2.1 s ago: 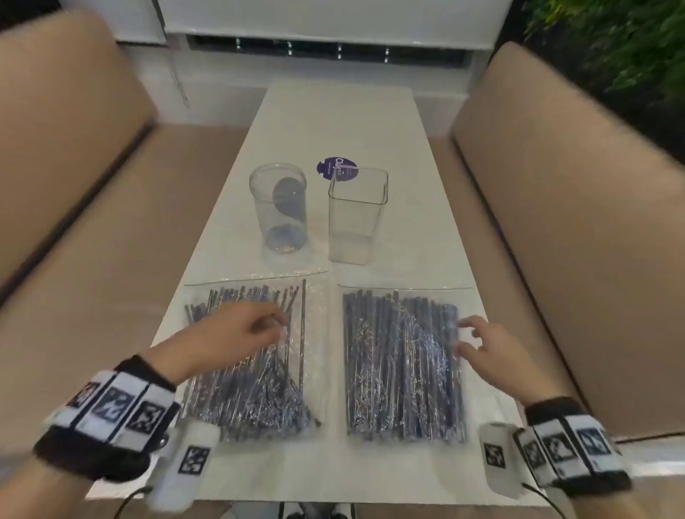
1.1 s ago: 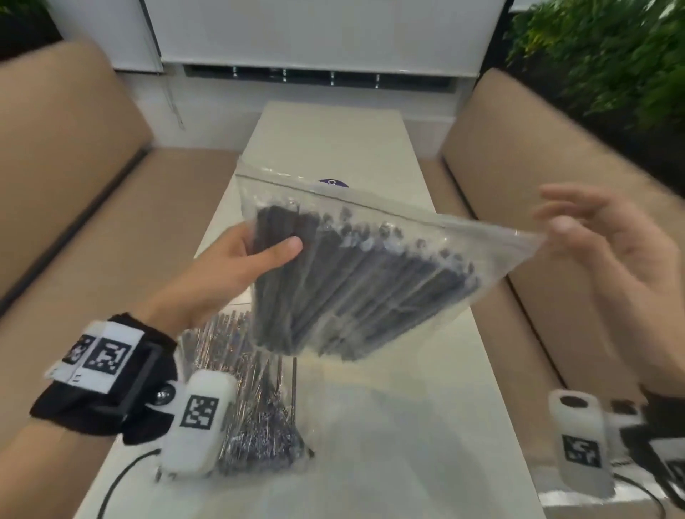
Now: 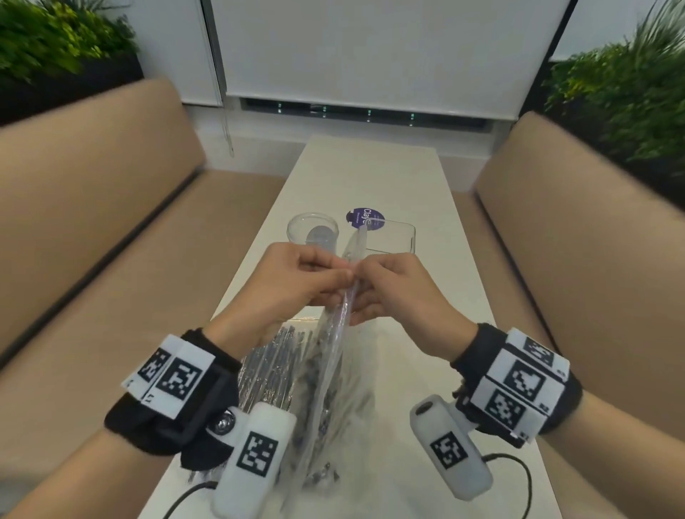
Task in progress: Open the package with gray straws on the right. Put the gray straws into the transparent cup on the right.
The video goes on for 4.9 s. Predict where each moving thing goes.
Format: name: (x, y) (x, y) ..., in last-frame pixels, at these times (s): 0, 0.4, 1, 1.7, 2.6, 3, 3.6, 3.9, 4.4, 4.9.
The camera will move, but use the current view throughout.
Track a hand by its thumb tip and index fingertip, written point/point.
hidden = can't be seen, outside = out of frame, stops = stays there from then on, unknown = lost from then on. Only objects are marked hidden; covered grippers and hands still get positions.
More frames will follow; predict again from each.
clear zip bag: (334, 369) (337, 364) (357, 342) (377, 366) (374, 328) (398, 312) (383, 315) (377, 321) (360, 347) (358, 333)
bunch of thick gray straws: (332, 391) (340, 374) (359, 344) (383, 370) (372, 317) (396, 304) (375, 304) (371, 305) (362, 306) (375, 281)
left hand: (351, 276)/(349, 272) (312, 257)/(320, 250) (250, 323)/(315, 293) (340, 406)/(349, 287) (360, 324)/(351, 305) (398, 371)/(370, 309) (370, 330)/(342, 279) (373, 345)/(352, 279) (361, 336)/(343, 280) (353, 326)/(342, 277)
right hand: (357, 273)/(345, 294) (376, 274)/(375, 302) (451, 312)/(444, 303) (436, 358)/(397, 339) (413, 316)/(421, 290) (419, 302)/(408, 290) (435, 318)/(430, 324) (432, 312)/(422, 306) (392, 342)/(392, 289) (390, 262)/(393, 243)

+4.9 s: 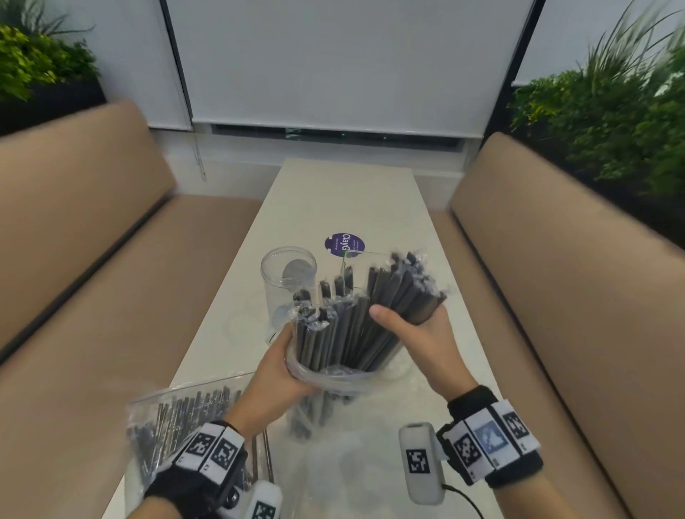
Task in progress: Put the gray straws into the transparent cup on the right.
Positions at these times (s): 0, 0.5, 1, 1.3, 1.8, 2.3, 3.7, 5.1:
clear zip bag: (342, 387) (341, 374) (339, 361) (343, 374) (341, 368) (325, 379) (339, 377) (350, 369)
bunch of thick gray straws: (359, 332) (409, 275) (457, 140) (389, 241) (368, 263) (368, 263) (363, 257) (360, 251)
left hand: (336, 380)/(322, 323) (326, 365)/(316, 312) (321, 357)/(310, 303) (326, 370)/(315, 317) (327, 364)/(316, 315) (327, 363)/(319, 319) (324, 369)/(314, 328) (333, 382)/(322, 334)
right hand: (373, 309)/(376, 289) (395, 248)/(397, 240) (443, 117)/(454, 107) (378, 223)/(383, 221) (402, 221)/(420, 205) (335, 313)/(337, 299) (349, 253)/(377, 225) (371, 258)/(377, 247)

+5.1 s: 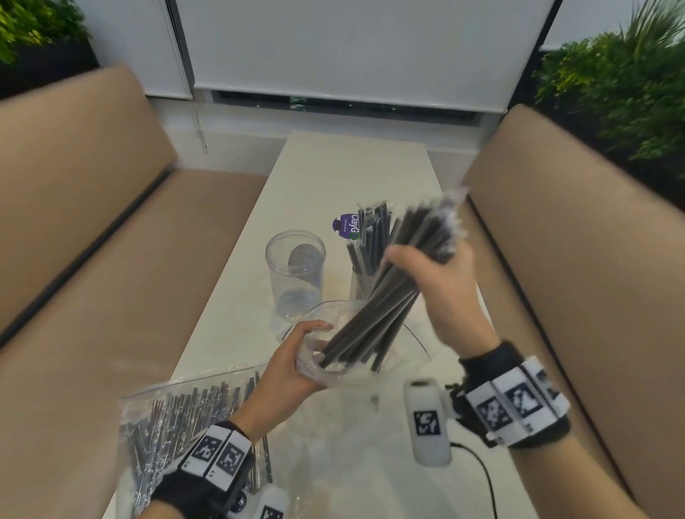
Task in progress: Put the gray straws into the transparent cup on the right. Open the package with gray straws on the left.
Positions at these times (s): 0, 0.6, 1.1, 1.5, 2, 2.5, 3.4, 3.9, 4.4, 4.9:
clear zip bag: (362, 369) (357, 363) (357, 365) (362, 353) (358, 344) (373, 380) (406, 429) stops
left hand: (343, 381)/(332, 330) (332, 380)/(325, 333) (334, 382)/(328, 336) (338, 366)/(332, 321) (346, 354)/(337, 312) (345, 379)/(339, 340) (379, 290)/(374, 257) (386, 267)/(368, 235) (337, 281)/(335, 245) (39, 493)/(57, 476)
right hand: (389, 251)/(396, 238) (460, 145)/(487, 127) (385, 174)/(401, 162) (395, 209)/(401, 207) (370, 288)/(378, 278) (487, 119)/(505, 103) (360, 221)/(354, 211) (390, 198)/(395, 195) (425, 199)/(417, 201) (239, 428)/(232, 409)

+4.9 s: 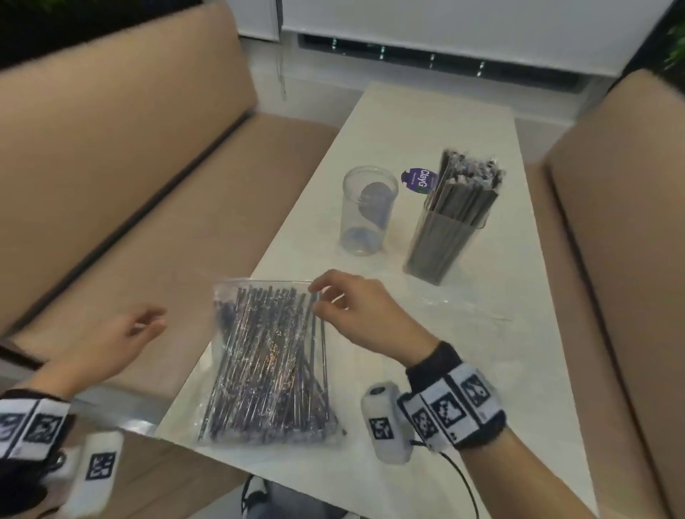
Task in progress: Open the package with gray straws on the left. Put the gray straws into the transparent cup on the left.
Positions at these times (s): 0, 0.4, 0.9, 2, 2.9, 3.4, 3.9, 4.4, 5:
clear zip bag: (270, 362) (270, 357) (235, 255) (268, 253) (288, 262) (294, 267) (293, 252) (306, 242) (301, 247)
bunch of thin gray straws: (268, 364) (260, 358) (208, 262) (251, 249) (275, 260) (280, 265) (282, 247) (296, 251) (304, 242)
left hand: (164, 326)/(174, 320) (239, 307)/(243, 304) (192, 215)/(197, 200) (269, 157)/(280, 149) (264, 155)/(277, 169) (270, 175)/(270, 176) (244, 192)/(291, 156) (233, 245)/(234, 164) (265, 286)/(251, 190)
right hand: (316, 303)/(310, 292) (281, 318)/(309, 292) (251, 219)/(272, 181) (258, 151)/(270, 150) (276, 159)/(270, 166) (292, 167)/(286, 173) (322, 190)/(326, 168) (362, 249)/(346, 246) (326, 274)/(313, 241)

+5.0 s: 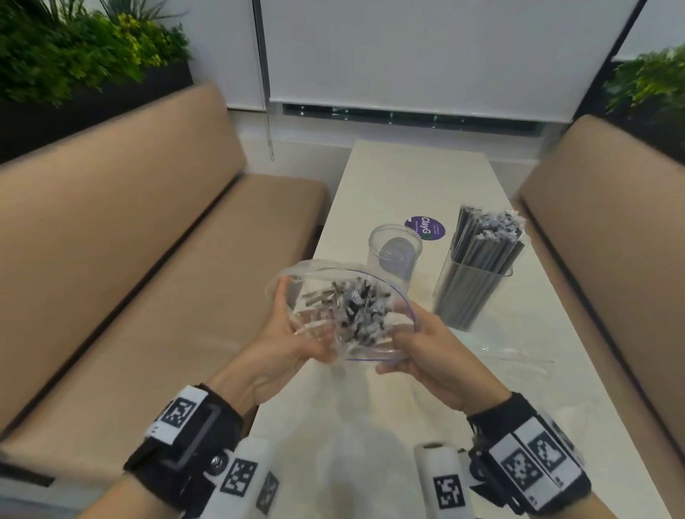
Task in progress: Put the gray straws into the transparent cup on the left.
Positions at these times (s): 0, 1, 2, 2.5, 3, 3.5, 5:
clear zip bag: (345, 312) (319, 339) (323, 310) (343, 308) (339, 311) (337, 304) (329, 314)
bunch of thin gray straws: (355, 310) (313, 337) (304, 285) (339, 272) (339, 267) (455, 114) (377, 217)
left hand: (326, 361)/(300, 265) (326, 350)/(304, 311) (327, 318)/(300, 262) (340, 308)/(319, 268) (341, 312)/(324, 276) (330, 310)/(322, 271) (331, 309)/(328, 279)
right hand: (389, 342)/(370, 310) (344, 326)/(368, 293) (354, 233)/(353, 233) (389, 203)/(389, 203) (370, 220)/(369, 224) (477, 56)/(484, 60) (335, 275)/(375, 264)

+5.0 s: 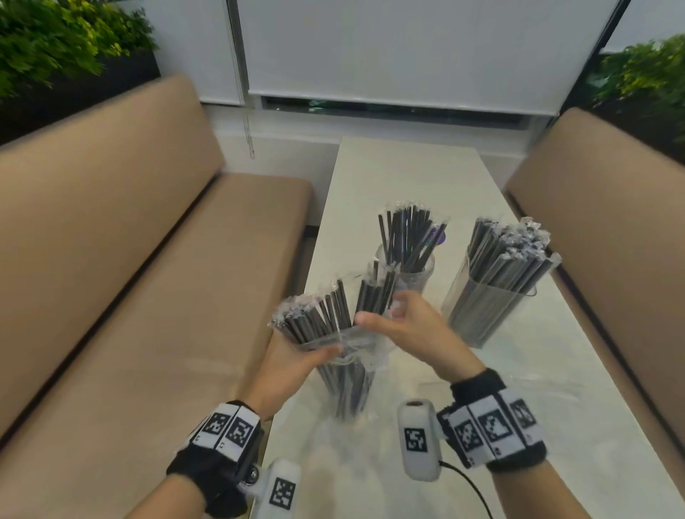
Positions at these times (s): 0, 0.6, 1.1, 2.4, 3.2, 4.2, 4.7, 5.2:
clear zip bag: (342, 353) (345, 363) (354, 350) (355, 349) (343, 361) (373, 351) (389, 410) (389, 410)
left hand: (344, 347)/(338, 311) (352, 360)/(353, 321) (355, 346)/(354, 313) (350, 354)/(333, 304) (365, 367)/(356, 311) (372, 357)/(355, 306) (342, 354)/(323, 331) unknown
right hand: (351, 313)/(388, 290) (333, 330)/(340, 327) (375, 276)/(373, 281) (398, 194)/(428, 176) (355, 309)/(352, 306) (374, 280)/(380, 272) (485, 86)/(543, 39) unknown

